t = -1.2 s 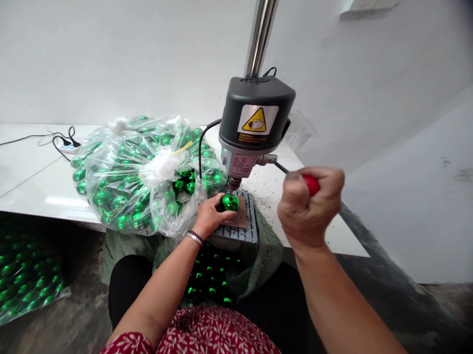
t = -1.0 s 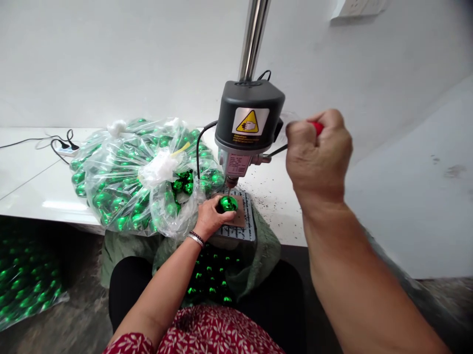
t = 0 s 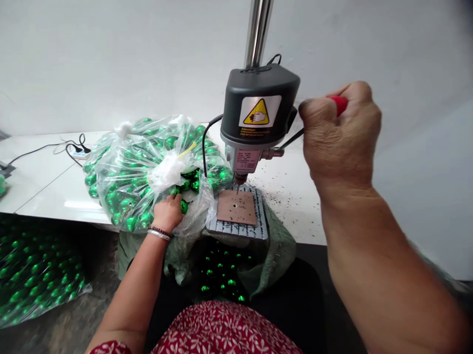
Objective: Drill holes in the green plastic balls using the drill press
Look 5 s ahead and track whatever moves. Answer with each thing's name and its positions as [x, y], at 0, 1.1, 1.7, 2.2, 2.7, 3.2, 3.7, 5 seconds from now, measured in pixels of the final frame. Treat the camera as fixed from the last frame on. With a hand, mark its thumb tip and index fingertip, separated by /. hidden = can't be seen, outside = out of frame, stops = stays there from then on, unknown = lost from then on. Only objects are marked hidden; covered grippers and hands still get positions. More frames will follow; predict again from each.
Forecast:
drill press lever with red knob: [334, 106] [332, 106] [331, 105] [332, 106] [329, 149] [321, 167] [313, 181] [335, 116]
shiny green plastic ball: [181, 206] [225, 202] [228, 200] [235, 200] [236, 201] [236, 202] [236, 201] hidden
left hand: [180, 212]/[181, 200] [232, 205]/[225, 194] [235, 202]/[231, 195] [243, 207]/[238, 195] [242, 207]/[236, 194] [243, 208]/[239, 198] [243, 208]/[238, 198] [195, 190]/[202, 184]
right hand: [310, 101]/[316, 113] [305, 100]/[325, 111] [306, 98]/[330, 110] [304, 103]/[324, 114] [306, 136]/[318, 147] [304, 158]/[312, 163] [298, 171]/[301, 175] [307, 112]/[318, 118]

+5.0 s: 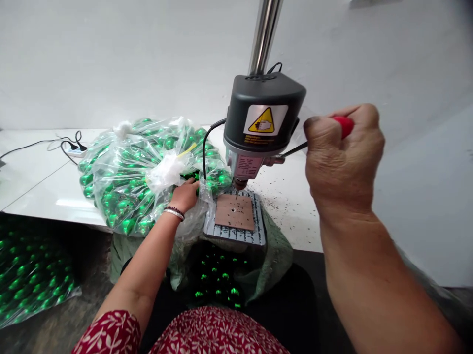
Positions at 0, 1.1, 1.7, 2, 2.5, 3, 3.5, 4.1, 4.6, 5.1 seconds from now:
drill press lever with red knob: [339, 127] [337, 130] [337, 129] [338, 129] [337, 129] [336, 130] [337, 134] [335, 153] [325, 176] [316, 192]
shiny green plastic ball: hidden [221, 203] [225, 203] [229, 202] [227, 202] [234, 207] stops
left hand: [194, 193]/[201, 187] [222, 197]/[221, 194] [230, 205]/[220, 190] [233, 206]/[227, 196] [233, 208]/[223, 196] [241, 213]/[233, 198] stops
right hand: [311, 122]/[322, 128] [310, 121]/[324, 131] [310, 120]/[327, 130] [311, 119]/[327, 128] [312, 119]/[326, 130] [311, 115]/[323, 129] [308, 126]/[325, 135] [309, 144]/[322, 151] [309, 165]/[312, 172] [301, 180]/[303, 187]

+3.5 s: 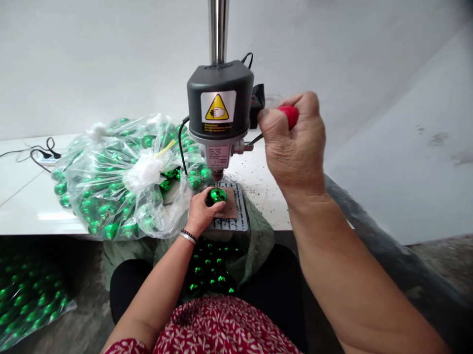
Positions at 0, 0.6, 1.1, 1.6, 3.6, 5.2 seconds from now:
drill press lever with red knob: [286, 117] [286, 136] [280, 157] [275, 173] hidden [286, 133]
left hand: [223, 203]/[216, 189] [223, 204]/[218, 193] [224, 204]/[218, 192] [223, 205]/[217, 192] [181, 202]/[184, 192] [179, 199]/[174, 180]
right hand: [262, 112]/[277, 119] [265, 129]/[277, 135] [267, 149]/[270, 155] [261, 164]/[264, 170] unknown

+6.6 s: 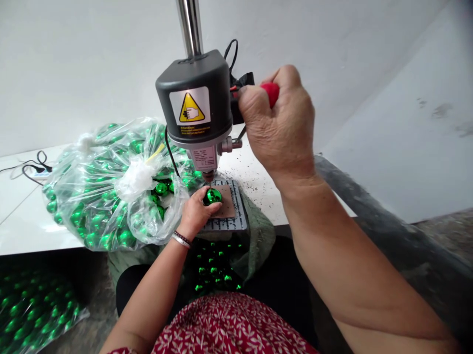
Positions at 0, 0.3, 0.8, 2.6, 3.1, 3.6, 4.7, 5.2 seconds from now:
drill press lever with red knob: [268, 95] [269, 103] [270, 148] [249, 98] stops
right hand: [243, 88]/[262, 101] [245, 94]/[258, 108] [252, 143]/[258, 147] [266, 27]/[240, 90] [226, 91]/[226, 106] [238, 98]/[234, 102] [249, 280]/[255, 271] [232, 273]/[236, 264]

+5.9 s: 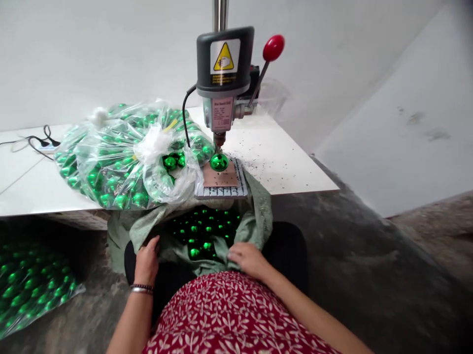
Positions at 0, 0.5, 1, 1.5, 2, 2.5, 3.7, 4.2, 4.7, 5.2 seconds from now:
shiny green plastic ball: [219, 162] [219, 162] [220, 165] [215, 172] [226, 197] [235, 195] hidden hidden hidden hidden
shiny green plastic ball: hidden hidden hidden hidden hidden hidden hidden [165, 167] [209, 206] [219, 194]
left hand: [157, 249]/[158, 239] [172, 243]/[162, 233] [179, 236]/[174, 231] [187, 249]/[183, 246] [191, 251]/[187, 247] [191, 252]/[188, 247] [158, 189]/[162, 182] [170, 174]/[161, 161] [208, 202]/[207, 193] [221, 204]/[216, 185]
right hand: [236, 246]/[240, 240] [232, 244]/[236, 239] [227, 171]/[235, 163] [214, 180]/[217, 165] [222, 209]/[227, 187] [246, 195]/[222, 204] [224, 255]/[219, 256] unknown

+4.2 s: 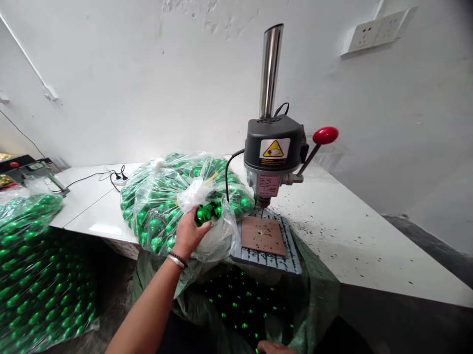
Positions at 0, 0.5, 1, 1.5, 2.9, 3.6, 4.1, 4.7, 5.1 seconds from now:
shiny green plastic ball: [202, 214] [248, 278] [261, 265] hidden [255, 222] [261, 227] stops
left hand: [207, 223]/[200, 208] [248, 275]/[245, 257] [265, 282]/[257, 249] unknown

